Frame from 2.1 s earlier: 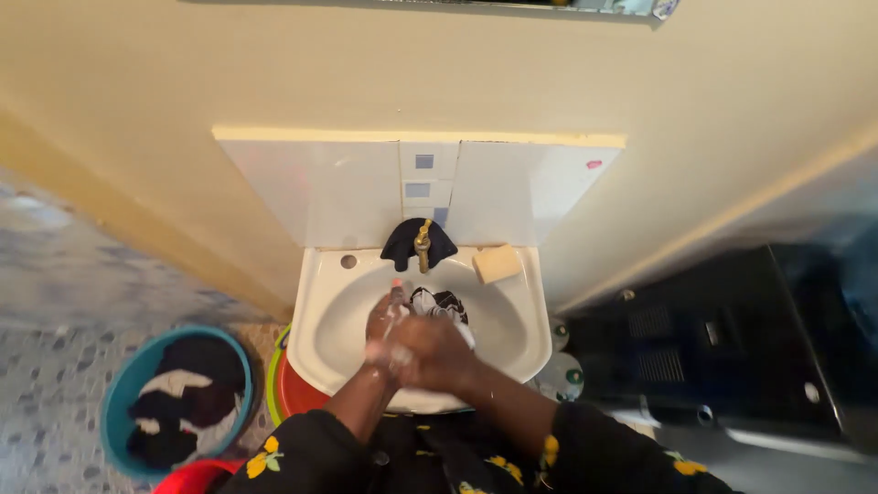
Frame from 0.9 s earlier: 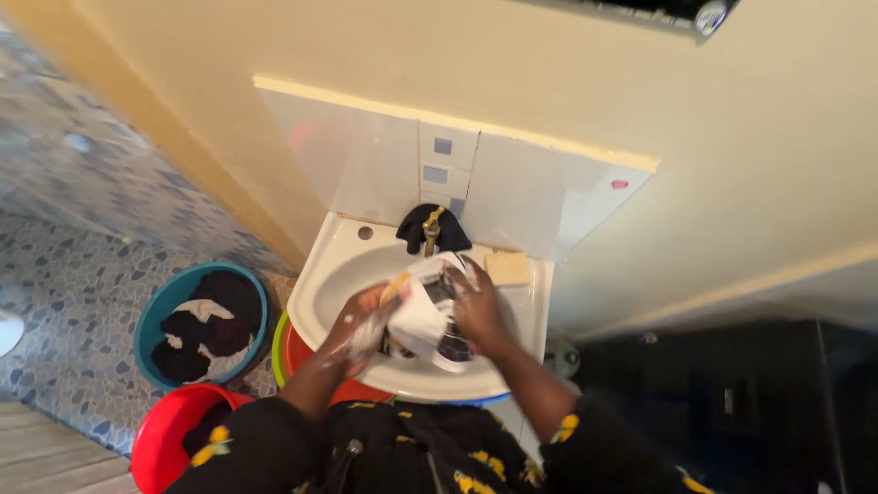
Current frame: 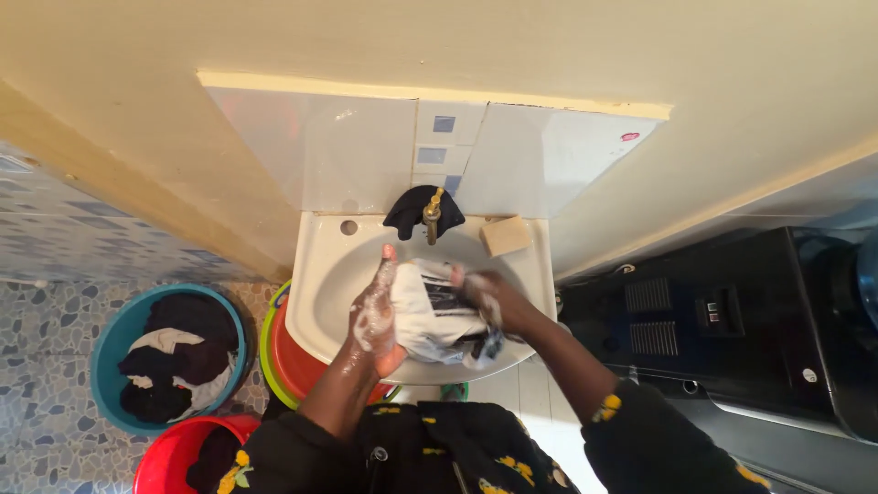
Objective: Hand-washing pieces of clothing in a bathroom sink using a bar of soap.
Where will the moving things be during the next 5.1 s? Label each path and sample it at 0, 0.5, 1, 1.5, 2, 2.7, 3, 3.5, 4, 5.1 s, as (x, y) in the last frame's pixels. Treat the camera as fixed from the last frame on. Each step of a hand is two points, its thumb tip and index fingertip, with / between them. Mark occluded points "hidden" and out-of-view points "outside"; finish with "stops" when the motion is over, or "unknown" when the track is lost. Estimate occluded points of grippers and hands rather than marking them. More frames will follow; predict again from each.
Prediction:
black and white patterned garment: (439, 316) (439, 300) (452, 313) (432, 313) (401, 301) (436, 301) (440, 309) (441, 298) stops
left hand: (383, 256)/(430, 265) (440, 293)/(443, 284) (425, 272)/(443, 275) (384, 249)/(423, 263) (394, 266)/(419, 268) (397, 274)/(417, 273) (400, 276)/(415, 273) (422, 269)/(437, 257) (419, 279)/(431, 275) (400, 293)/(385, 273)
right hand: (458, 261)/(459, 290) (459, 275)/(465, 259) (429, 293)/(435, 285) (461, 314)/(451, 288) (386, 319)/(398, 298) (435, 262)/(442, 260) (461, 314)/(454, 299) (407, 280)/(419, 267) (438, 271)/(441, 244) (473, 266)/(460, 256)

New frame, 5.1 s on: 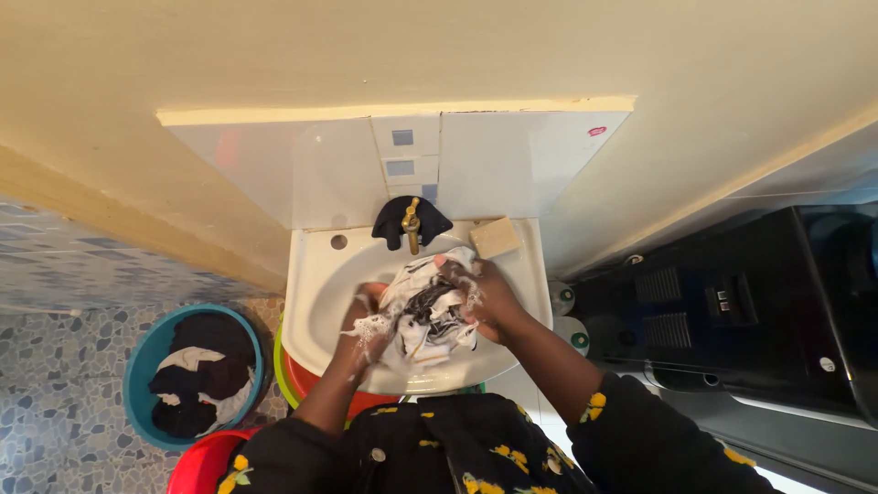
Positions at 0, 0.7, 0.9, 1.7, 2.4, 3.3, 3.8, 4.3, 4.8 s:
black and white patterned garment: (429, 307) (413, 320) (413, 319) (414, 321) (413, 315) (411, 320) (414, 318) (393, 316) (420, 318)
left hand: (394, 301)/(379, 282) (373, 308)/(370, 285) (374, 317)/(380, 301) (383, 289)/(404, 286) (359, 277)/(392, 276) (386, 298)/(394, 287) (406, 348)/(410, 336) (381, 298)/(406, 291) (345, 296)/(384, 265)
right hand: (462, 270)/(449, 261) (458, 329)/(484, 253) (463, 319)/(453, 308) (385, 292)/(396, 288) (428, 286)/(422, 286) (411, 285)/(412, 274) (421, 296)/(415, 287) (384, 323)/(380, 304) (438, 266)/(432, 269)

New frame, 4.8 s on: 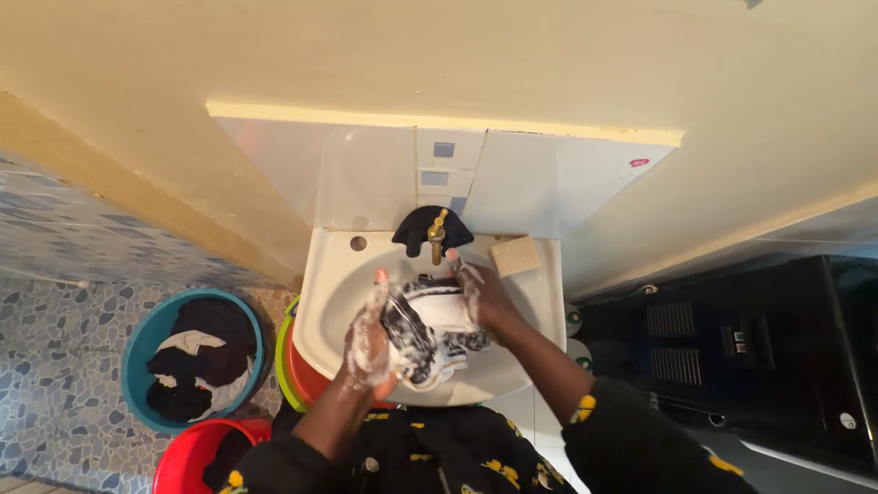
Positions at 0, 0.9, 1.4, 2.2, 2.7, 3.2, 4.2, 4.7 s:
black and white patterned garment: (431, 327) (420, 331) (419, 329) (441, 311) (425, 319) (451, 307) (430, 329) (405, 340)
left hand: (361, 297)/(401, 271) (397, 297)/(416, 286) (393, 295)/(408, 298) (393, 331)/(415, 317) (401, 319)/(415, 299) (402, 319)/(423, 309) (374, 284)/(420, 309) (411, 298)/(433, 296)
right hand: (453, 276)/(446, 278) (460, 349)/(439, 336) (398, 318)/(401, 303) (480, 257)/(465, 253) (401, 299)/(419, 294) (479, 279)/(469, 264) (478, 323)/(467, 295) (394, 351)/(393, 337)

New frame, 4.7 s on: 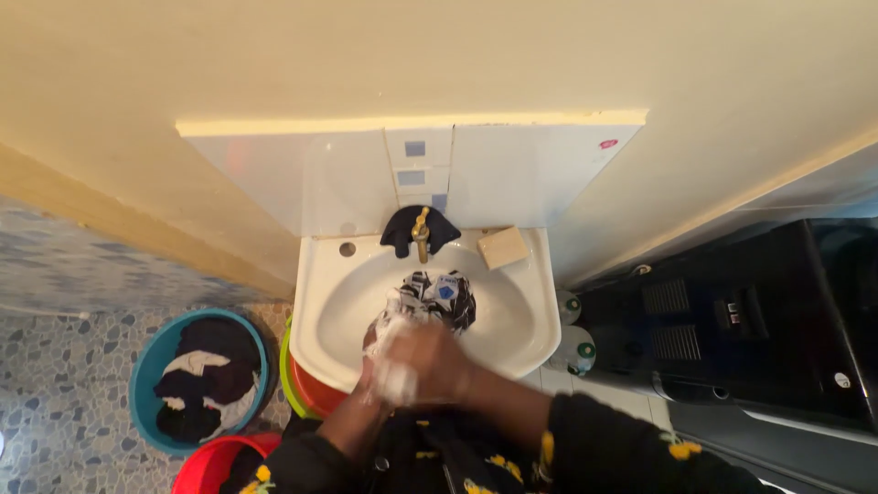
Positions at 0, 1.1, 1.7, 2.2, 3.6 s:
black and white patterned garment: (401, 343) (420, 328) (410, 330) (397, 334) (417, 327)
left hand: (403, 301)/(425, 297) (445, 337)/(431, 296) (410, 285)/(424, 293) (396, 290)/(408, 295) (411, 319)/(407, 304)
right hand: (390, 355)/(389, 341) (423, 303)/(423, 291) (408, 303)/(408, 295) (402, 316)/(409, 316) (437, 301)/(438, 285)

